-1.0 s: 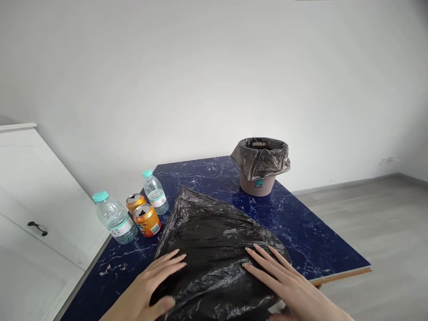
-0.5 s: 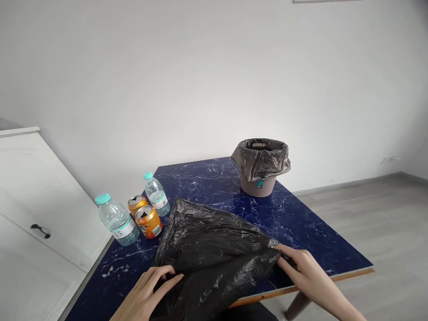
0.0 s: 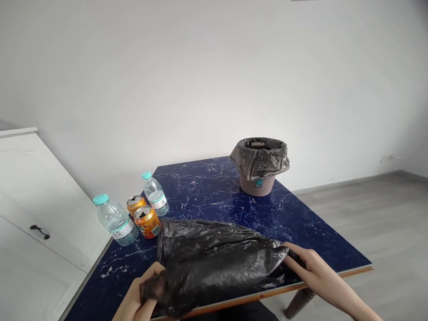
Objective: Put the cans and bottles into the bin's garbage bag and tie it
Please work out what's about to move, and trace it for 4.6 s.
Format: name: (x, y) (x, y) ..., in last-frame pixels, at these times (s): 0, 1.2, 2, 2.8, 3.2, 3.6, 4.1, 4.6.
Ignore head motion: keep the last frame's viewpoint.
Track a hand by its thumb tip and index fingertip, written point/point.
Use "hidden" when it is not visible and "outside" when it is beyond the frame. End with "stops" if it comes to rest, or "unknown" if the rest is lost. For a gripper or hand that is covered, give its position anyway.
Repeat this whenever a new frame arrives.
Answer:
loose black plastic bag: (214, 265) (219, 257) (217, 259) (223, 256) (222, 262) (245, 244) (262, 235) (269, 236)
right hand: (279, 253)/(271, 253) (233, 251)/(227, 230) (243, 248)/(238, 229) outside/(195, 291) (222, 300)/(206, 278) (260, 246)/(242, 238) (272, 255)/(253, 244) (299, 247)/(305, 233)

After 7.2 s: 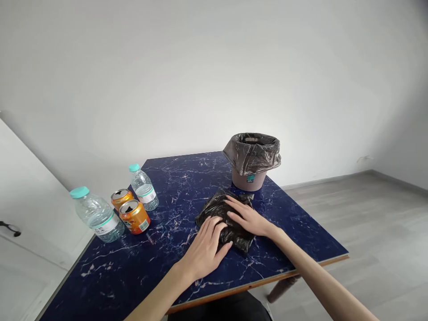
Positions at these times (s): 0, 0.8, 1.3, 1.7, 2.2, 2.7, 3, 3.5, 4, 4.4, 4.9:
loose black plastic bag: (226, 218) (207, 201) (207, 201) (207, 201) (207, 200) (212, 194) (223, 186) (226, 183) (231, 178) (232, 177) (235, 176)
small bin with black liner: (251, 161) (252, 162) (256, 165) (279, 179) (285, 181) stops
left hand: (230, 243)/(230, 226) (210, 226)/(207, 210) (207, 226)/(201, 211) (207, 225)/(200, 210) (202, 222)/(200, 208) (198, 220)/(195, 210) (202, 222)/(198, 213) (203, 223)/(199, 216) (204, 224)/(200, 219) stops
right hand: (231, 214)/(225, 201) (268, 162)/(264, 162) (270, 161)/(266, 161) (307, 178)/(302, 179) (229, 236)/(216, 223) (216, 220)/(215, 209) (226, 208)/(227, 197) (216, 205)/(222, 196) (226, 195)/(236, 186) (219, 194)/(225, 187) (225, 192)/(234, 183)

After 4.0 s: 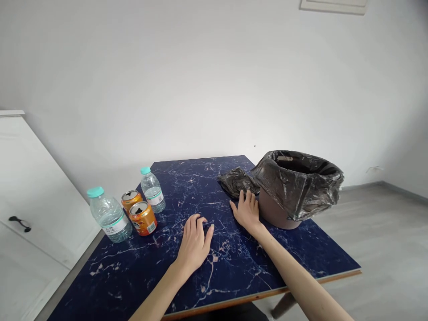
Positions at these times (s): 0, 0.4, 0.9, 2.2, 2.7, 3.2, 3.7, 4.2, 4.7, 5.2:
left hand: (211, 228)/(207, 222) (212, 229)/(208, 224) (213, 230)/(208, 226) (209, 216)/(206, 205) stops
right hand: (232, 200)/(242, 191) (225, 199)/(231, 192) (232, 197)/(241, 188) (222, 205)/(224, 197) stops

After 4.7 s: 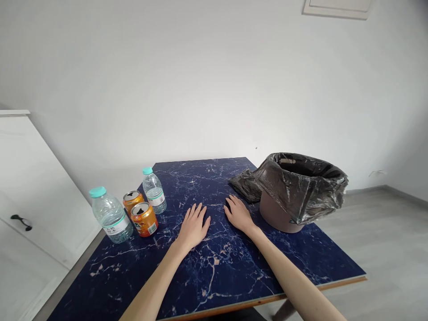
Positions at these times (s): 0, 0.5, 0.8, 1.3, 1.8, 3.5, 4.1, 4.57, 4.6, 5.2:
small bin with black liner: (296, 192) (296, 192) (296, 192) (296, 192) (296, 192) (255, 194) (237, 201) (227, 202) (227, 202) (224, 203)
right hand: (225, 206)/(227, 198) (225, 207)/(227, 199) (225, 215)/(226, 204) (275, 247)/(267, 241) (343, 216)/(324, 213) (268, 206)/(263, 210) (259, 219)/(254, 220) (255, 231)/(252, 227) (254, 231)/(251, 226) (257, 193)/(249, 196)

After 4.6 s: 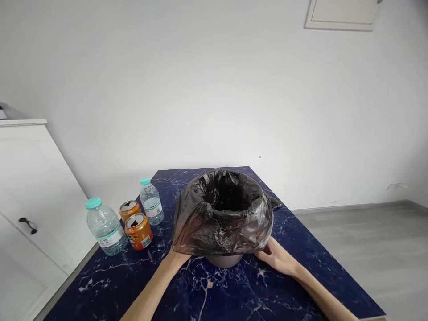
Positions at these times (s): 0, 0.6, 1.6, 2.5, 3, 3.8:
clear water bottle with teal cap: (152, 202) (152, 202) (152, 199) (221, 181) (213, 186) (224, 192)
right hand: (253, 251)/(250, 246) (257, 208)/(248, 211) (259, 203)/(253, 203) (253, 202)/(241, 202) stops

